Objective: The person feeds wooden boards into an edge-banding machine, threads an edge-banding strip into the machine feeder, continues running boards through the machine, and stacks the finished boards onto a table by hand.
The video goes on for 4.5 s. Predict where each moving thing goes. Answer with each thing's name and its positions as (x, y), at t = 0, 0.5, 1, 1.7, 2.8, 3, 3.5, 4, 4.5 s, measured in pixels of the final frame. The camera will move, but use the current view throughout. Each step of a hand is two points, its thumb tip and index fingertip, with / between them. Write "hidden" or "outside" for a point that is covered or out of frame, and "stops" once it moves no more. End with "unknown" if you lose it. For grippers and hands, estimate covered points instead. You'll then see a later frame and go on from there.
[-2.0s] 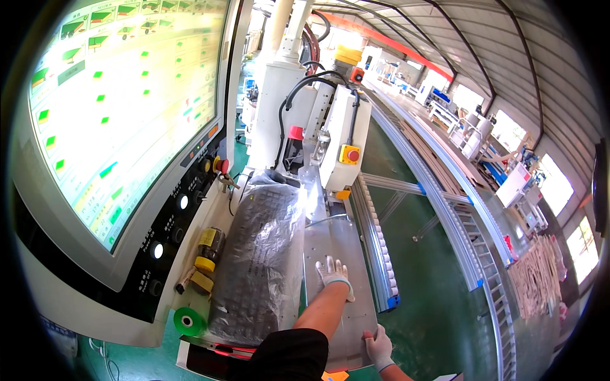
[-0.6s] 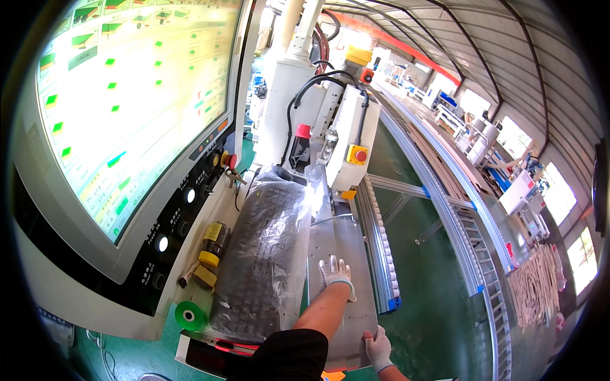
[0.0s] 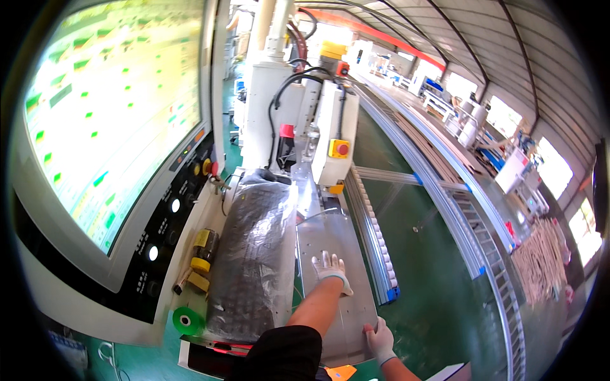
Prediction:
brown notched wooden board with white label: hidden outside outside outside (418, 307) (395, 294) (394, 288) (391, 271) (389, 257)
left hand: (351, 293)/(340, 259) (330, 275)/(320, 246) (303, 232)/(313, 229) (321, 253)/(317, 236) (380, 291)/(377, 299) (364, 276)/(358, 281) (358, 274)/(348, 264) (333, 283)/(328, 261) (329, 271)/(324, 250)
right hand: (366, 325)/(376, 319) outside/(439, 380) outside unknown

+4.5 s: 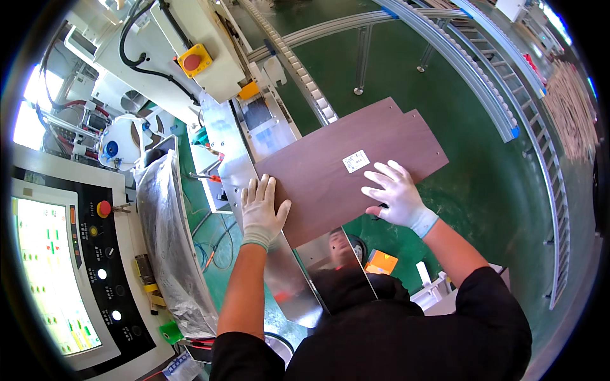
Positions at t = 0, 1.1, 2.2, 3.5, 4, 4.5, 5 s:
brown notched wooden board with white label: (347, 171) (293, 96) (277, 30) hidden hidden hidden hidden
left hand: (286, 203)/(270, 179) (283, 177)/(263, 159) (308, 237)/(289, 219) (212, 315)/(215, 312) (180, 301)/(185, 299) (170, 287)/(174, 288) (136, 225)/(139, 226)
right hand: (369, 208)/(369, 188) (318, 127)/(314, 104) (354, 143)/(343, 122) (412, 257)/(413, 252) (255, 302)/(257, 303) (209, 281)/(217, 280) (170, 205)/(175, 202)

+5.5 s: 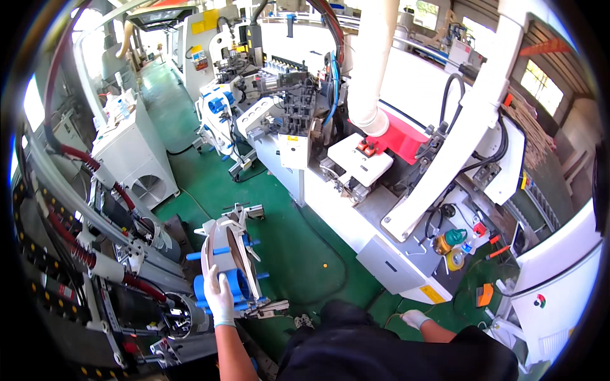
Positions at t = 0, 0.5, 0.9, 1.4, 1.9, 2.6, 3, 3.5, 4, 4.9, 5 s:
left hand: (222, 276)/(217, 267) (213, 227)/(202, 227) (220, 242)/(211, 247) (226, 237)/(220, 242) (221, 242)/(221, 249) (227, 147)/(228, 150) (230, 107)/(235, 103) (226, 105)/(233, 102) (224, 117)/(232, 118) (243, 131)/(250, 133) (246, 131)/(253, 133)
right hand: (400, 312)/(403, 315) (373, 282)/(372, 284) (347, 226)/(346, 229) (325, 207)/(324, 209) (330, 210)/(332, 215) (291, 229)/(292, 232) (236, 213)/(234, 215) (221, 170)/(221, 176) (194, 180)/(196, 186) (231, 212)/(234, 214) (239, 216)/(241, 220)

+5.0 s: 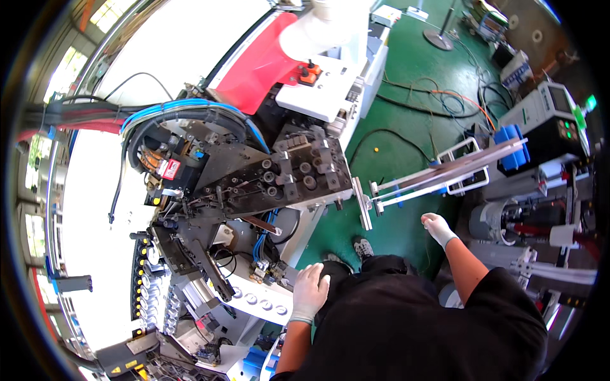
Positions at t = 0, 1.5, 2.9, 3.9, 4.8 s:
long brown edge-banding strip roll: (457, 168) (477, 149) (471, 136) (466, 122) (434, 135)
left hand: (327, 277)/(320, 266) (321, 229)/(327, 232) (417, 171)/(408, 148) (393, 159)/(389, 163) (347, 177)/(343, 175)
right hand: (423, 220)/(420, 219) (452, 156)/(454, 153) (432, 161)/(423, 154) (415, 160)/(417, 160) (409, 163)/(402, 162)

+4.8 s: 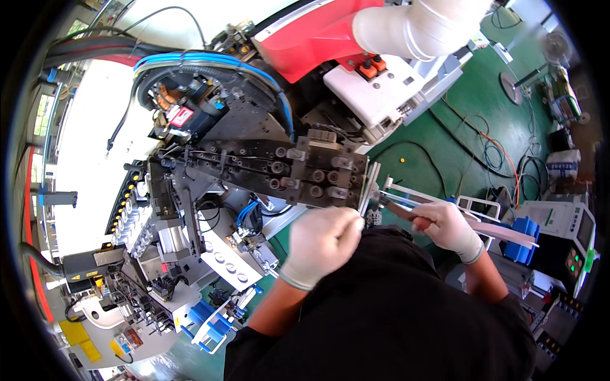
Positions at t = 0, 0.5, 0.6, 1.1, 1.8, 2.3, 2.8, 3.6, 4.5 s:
long brown edge-banding strip roll: (457, 221) (457, 219) (458, 218) (458, 210) (451, 205) (447, 206) (440, 202) (424, 190) (423, 191)
short brown edge-banding offcut: hidden (248, 161) (251, 160) (258, 128) (269, 273) (298, 255) (314, 231) hidden (196, 170)
left hand: (350, 216)/(347, 211) (252, 158)/(251, 158) (255, 158)/(255, 159) (221, 142)/(223, 131) (255, 265)/(260, 262) (294, 225)/(297, 221) (308, 217)/(318, 221) (292, 235)/(297, 230) (219, 184)/(226, 190)
right hand: (419, 224)/(413, 219) (414, 209)/(413, 205) (411, 209)/(411, 205) (381, 196)/(377, 193) (410, 198)/(410, 196) (396, 191)/(392, 175) (402, 192)/(393, 183) (392, 193)/(383, 184) (383, 188)/(377, 178)

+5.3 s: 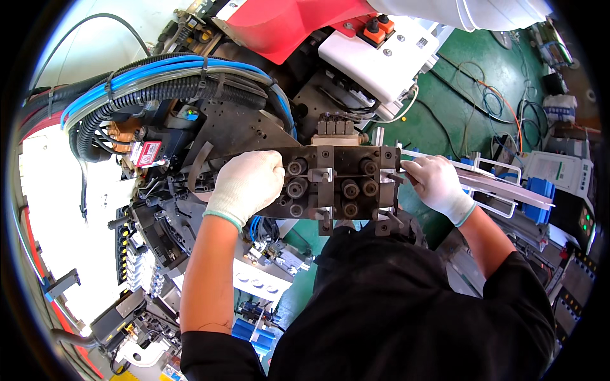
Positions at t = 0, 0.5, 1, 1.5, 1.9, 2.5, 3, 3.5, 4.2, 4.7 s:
long brown edge-banding strip roll: (463, 178) (463, 182) (470, 188) (464, 187) (474, 198) (477, 207) stops
short brown edge-banding offcut: (197, 170) (191, 176) (307, 277) (340, 230) (351, 224) (352, 227) (366, 242) (291, 285) (266, 273) (263, 267)
left hand: (277, 171)/(272, 174) (266, 176)/(260, 181) (302, 281)/(311, 275) (332, 201)/(341, 207) (327, 195)/(345, 201) (334, 205)/(339, 206) (343, 245)/(345, 229) (300, 288)/(307, 280) (276, 288)/(275, 282) (218, 304)/(205, 294)
right hand: (417, 180)/(406, 165) (410, 189)/(407, 172) (421, 177)/(418, 172) (459, 175)/(458, 170) (424, 170)/(422, 163) (437, 239)/(433, 232) (390, 248)/(382, 229) (280, 305)/(281, 298) (256, 274)/(257, 268) (245, 239)/(254, 246)

